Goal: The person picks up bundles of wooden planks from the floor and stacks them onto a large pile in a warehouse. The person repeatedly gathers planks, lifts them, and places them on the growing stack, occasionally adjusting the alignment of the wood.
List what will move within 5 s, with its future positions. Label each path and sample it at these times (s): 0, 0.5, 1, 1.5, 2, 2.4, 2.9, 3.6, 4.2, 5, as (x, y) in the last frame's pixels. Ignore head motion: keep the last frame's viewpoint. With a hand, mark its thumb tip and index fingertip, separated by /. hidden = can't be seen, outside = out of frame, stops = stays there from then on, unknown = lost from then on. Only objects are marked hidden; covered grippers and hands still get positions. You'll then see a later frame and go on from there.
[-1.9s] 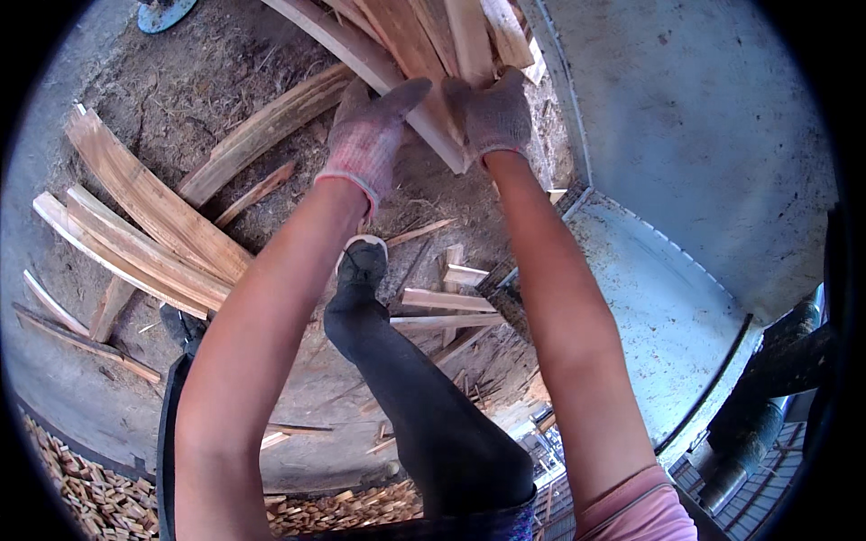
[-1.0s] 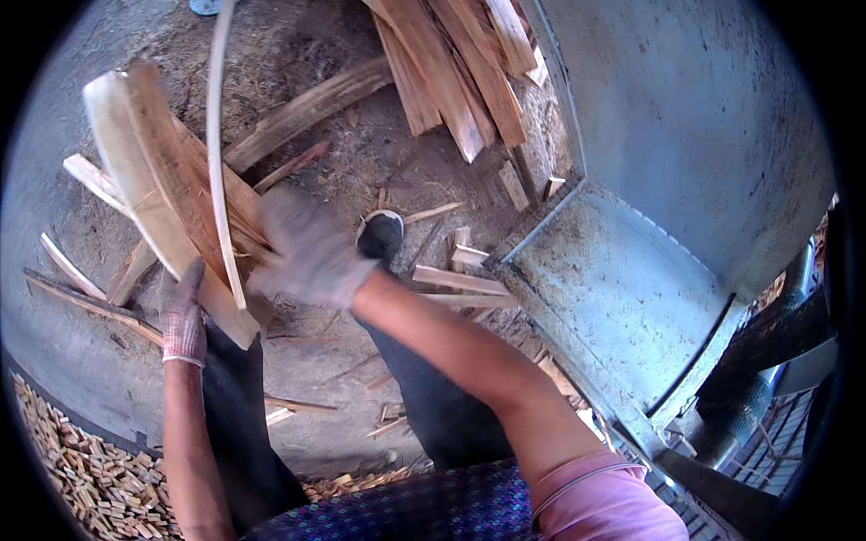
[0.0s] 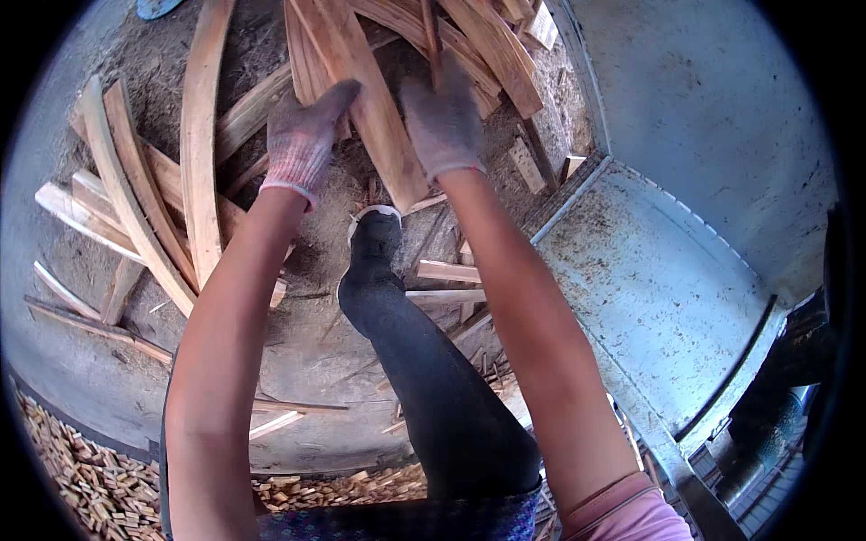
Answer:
bundle of wooden planks: (146, 196) (146, 196) (146, 196) (146, 196) (146, 196) (146, 196) (146, 196) (146, 196) (164, 221) (201, 198)
thin wooden stick: (432, 34) (436, 2) (305, 162) (259, 166) (247, 136) (147, 292) (98, 366) stops
left hand: (352, 85)/(327, 97) (267, 216)/(251, 220) (261, 421)/(251, 398) (224, 397)/(221, 378) (194, 292)/(176, 286) (142, 383)/(159, 365) (189, 347)/(175, 296) (248, 78)/(265, 88) (67, 207)/(92, 219) (143, 232)/(125, 229)
right hand: (393, 86)/(430, 58) (425, 64)/(453, 57) (293, 252)/(315, 238) (225, 256)/(242, 223) (166, 199)/(216, 171) (114, 373)/(115, 320) outside (310, 50)/(337, 55) (227, 214)/(289, 214) (411, 113)/(442, 82)

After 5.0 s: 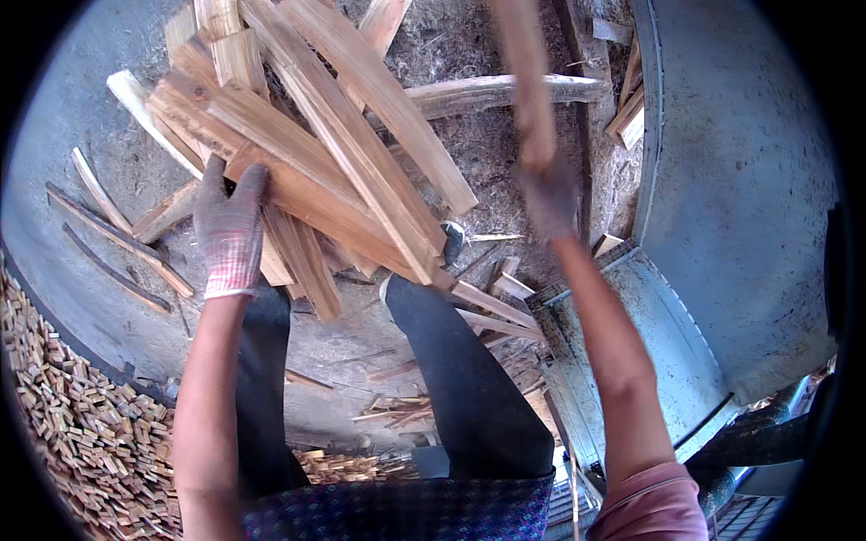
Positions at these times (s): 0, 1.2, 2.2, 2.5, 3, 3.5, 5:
bundle of wooden planks: (304, 156) (307, 177) (290, 170) (280, 175) (292, 178) (291, 167) (95, 403)
left hand: (256, 168)/(227, 154) (220, 211)/(261, 185) (282, 256)/(281, 247) (158, 194)/(180, 185) (204, 213)/(241, 203) (225, 209)/(239, 191) (135, 503)/(138, 470)
right hand: (516, 165)/(546, 147) (369, 130)/(368, 152) (344, 192)/(367, 163) (352, 180)/(364, 165) (353, 144)/(359, 155) (360, 152)/(361, 160) outside/(174, 472)

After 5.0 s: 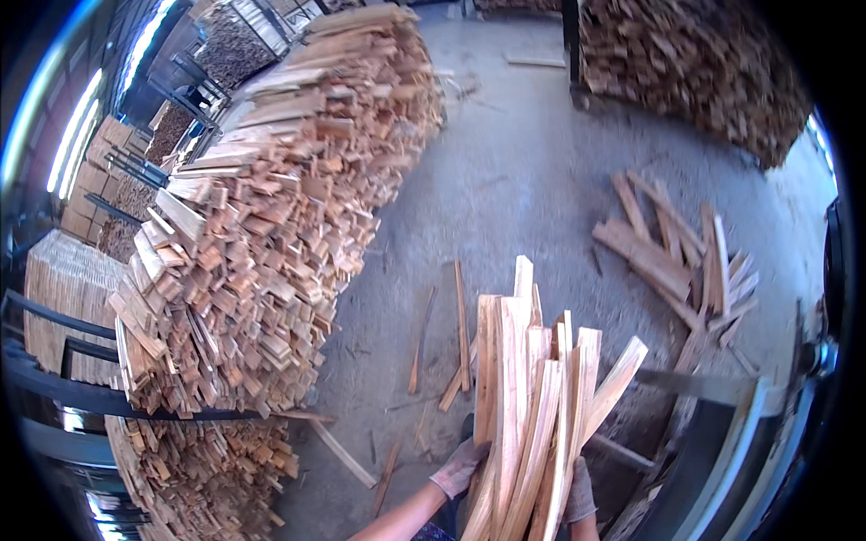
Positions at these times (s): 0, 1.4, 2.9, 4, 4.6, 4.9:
bundle of wooden planks: (530, 419) (353, 93) (360, 70) (341, 78) stops
left hand: (489, 444)/(498, 442) (311, 49)/(324, 60) (346, 42)/(331, 57) (434, 78)/(426, 92) (564, 151)/(562, 157) (559, 178)/(558, 190)
right hand: (578, 459)/(556, 456) (371, 20)/(368, 42) (347, 26)/(342, 17) (338, 34)/(335, 25) (368, 46)/(355, 40) (399, 95)/(384, 100)

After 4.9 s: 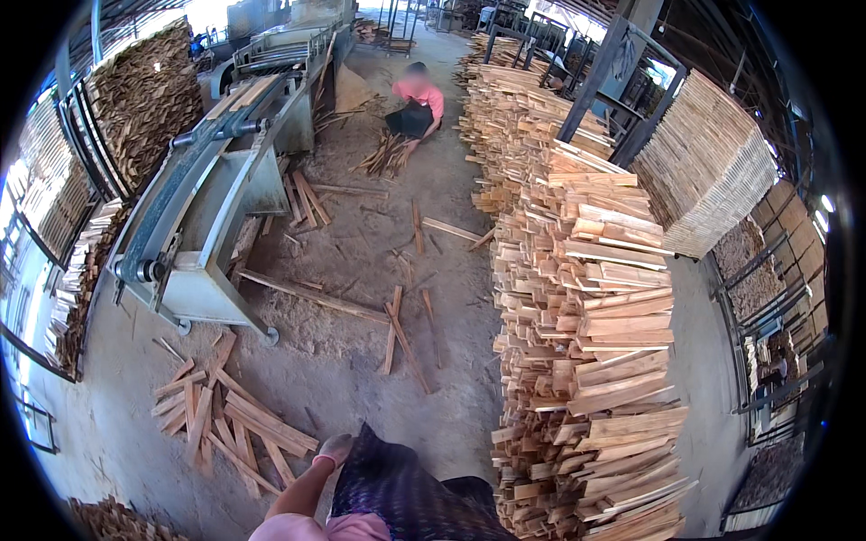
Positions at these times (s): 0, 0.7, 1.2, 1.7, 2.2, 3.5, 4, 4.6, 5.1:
left hand: (357, 445)/(357, 441) (333, 469)/(333, 468) (331, 437)/(328, 427) (330, 445)/(329, 443) (337, 459)/(335, 456) (333, 479)/(335, 480) (295, 448)/(300, 453) outside (326, 539)/(338, 539)
right hand: (531, 478)/(546, 473) (489, 477)/(495, 478) (481, 399)/(480, 398) (476, 425)/(474, 424) (395, 370)/(392, 342) (463, 409)/(468, 408) (390, 402)/(390, 399) (308, 430)/(311, 428) (293, 380)/(301, 377)

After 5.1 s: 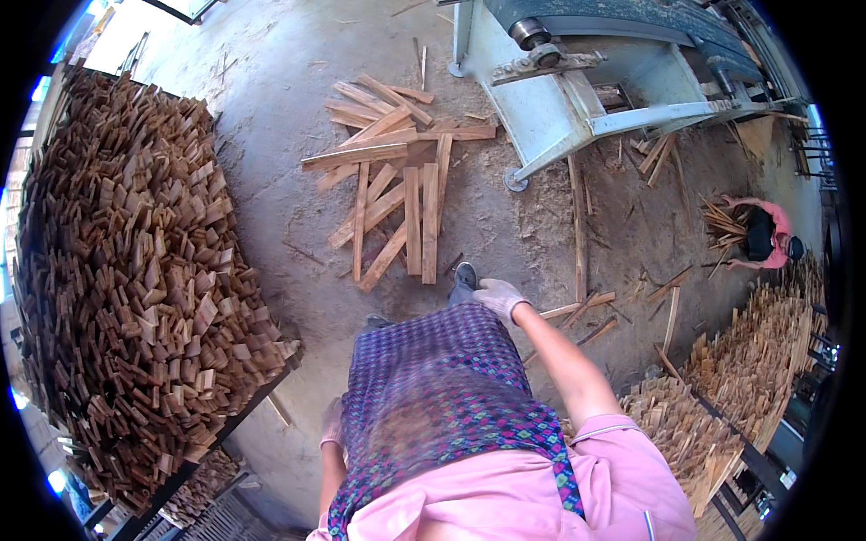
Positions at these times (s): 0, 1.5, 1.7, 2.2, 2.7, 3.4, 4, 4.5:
narrow pale wooden strip: hidden (370, 241) (410, 246) (512, 287) (469, 266) stops
left hand: (340, 396)/(344, 395) (320, 352)/(306, 337) (319, 348)/(307, 331) (328, 343)/(315, 329) (349, 250)/(336, 231) (374, 245)/(371, 245) (376, 245)/(373, 241) (374, 250)/(361, 237)
right hand: (479, 295)/(483, 292) (382, 272)/(390, 277) (421, 289)/(428, 296) (496, 322)/(510, 323) (414, 244)/(436, 244) (407, 240)/(430, 241) (383, 248)/(399, 259) (430, 224)/(439, 227)

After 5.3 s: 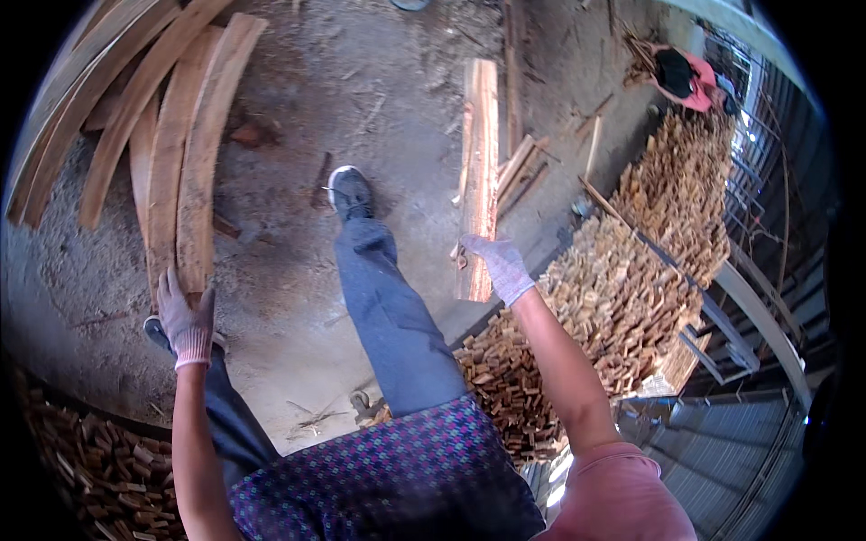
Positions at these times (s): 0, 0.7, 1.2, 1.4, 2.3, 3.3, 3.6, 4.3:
short rough wooden plank: (478, 183) (528, 176) hidden hidden hidden hidden hidden hidden
bundle of curved wooden planks: (187, 156) (177, 184) (177, 184) (177, 184) (177, 184) (168, 209) (159, 214) (175, 198)
left hand: (205, 292)/(169, 266) (291, 370)/(255, 353) (293, 373)/(279, 361) (277, 334)/(273, 321) (211, 198)/(228, 169) (197, 226)/(219, 178) (189, 223)/(204, 174) (191, 223)/(217, 185)
right hand: (466, 240)/(463, 237) (399, 222)/(407, 197) (230, 272)/(221, 206) (167, 201)/(166, 146) (77, 114)/(82, 80) (136, 201)/(116, 163) (195, 208)/(172, 166) (150, 89)/(145, 57)

